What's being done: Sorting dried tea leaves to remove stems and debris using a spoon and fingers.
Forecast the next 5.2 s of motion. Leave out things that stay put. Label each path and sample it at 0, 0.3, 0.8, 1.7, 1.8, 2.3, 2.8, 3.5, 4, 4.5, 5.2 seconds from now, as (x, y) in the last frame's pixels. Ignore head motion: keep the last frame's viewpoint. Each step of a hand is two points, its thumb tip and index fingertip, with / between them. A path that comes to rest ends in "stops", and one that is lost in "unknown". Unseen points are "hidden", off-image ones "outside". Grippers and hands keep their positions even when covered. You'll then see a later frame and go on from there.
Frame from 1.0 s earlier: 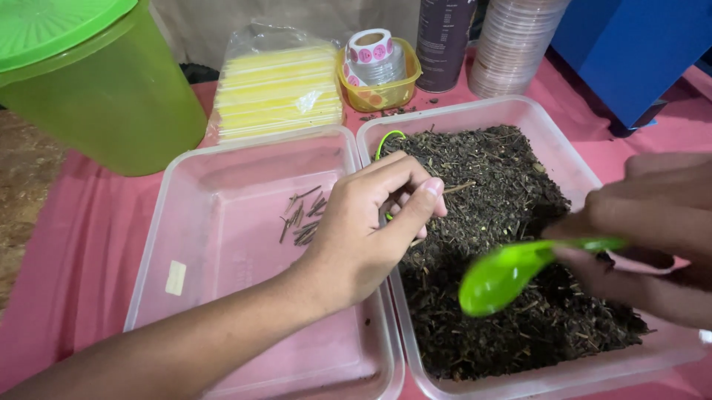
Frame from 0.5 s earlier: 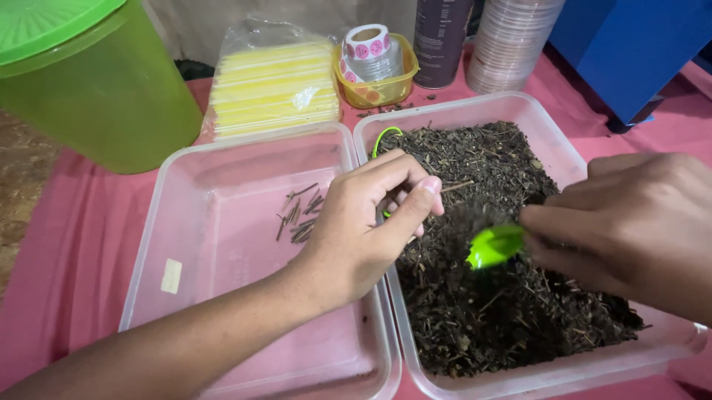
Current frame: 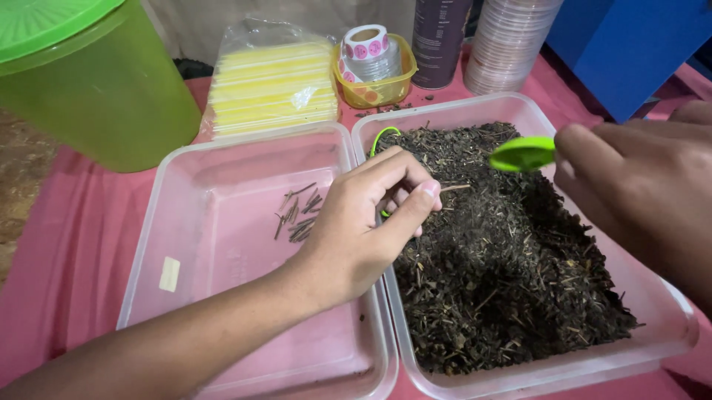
green plastic spoon: (536, 152) (520, 158) (515, 175) (495, 266) (499, 253) (517, 175) (484, 286) (507, 270) (510, 292) (504, 195) (495, 203)
thin brown tea stem: (453, 188) (454, 194) (452, 190) (451, 187) (451, 187) (452, 190) (451, 188) (449, 187) (445, 184) (438, 180) (417, 161)
left hand: (434, 186)/(431, 211) (436, 196)/(429, 211) (437, 195)/(428, 206) (433, 192)/(426, 207) (431, 193)/(425, 206) (434, 195)/(427, 209) (432, 192)/(425, 207) (430, 191)/(426, 205) (426, 190)/(421, 203) (424, 187)/(421, 198) (401, 170)/(398, 186)
right hand: (559, 153)/(584, 165) (539, 166)/(569, 165) (521, 181)/(541, 174) (517, 272)/(521, 262) (513, 254)/(535, 245) (530, 188)/(542, 164) (510, 292)/(480, 283) (537, 267)/(502, 256) (530, 287)/(511, 285) (531, 202)/(507, 176) (525, 212)/(514, 199)

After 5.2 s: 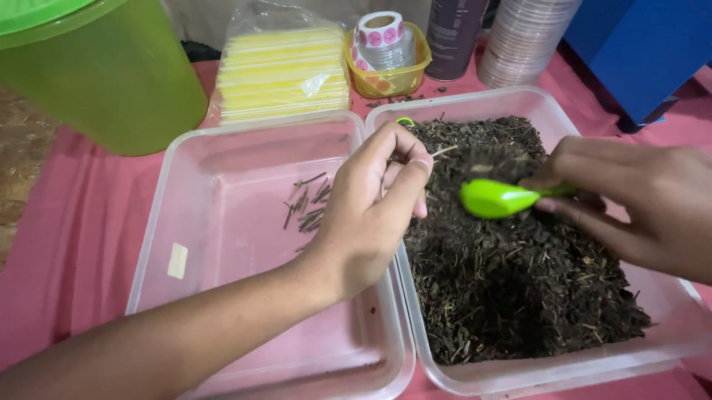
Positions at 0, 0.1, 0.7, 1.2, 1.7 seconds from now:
green plastic spoon: (515, 198) (538, 172) (521, 228) (588, 329) (551, 203)
thin brown tea stem: (443, 151) (449, 157) (449, 160) (458, 168) (457, 170)
left hand: (426, 160)/(422, 176) (432, 165)/(427, 183) (434, 166)/(427, 186) (438, 172)/(430, 196) (441, 172)/(431, 199)
right hand: (546, 208)/(535, 194) (564, 186)/(551, 159) (550, 239)/(529, 226) (604, 316)/(606, 323) (584, 206)/(566, 187)

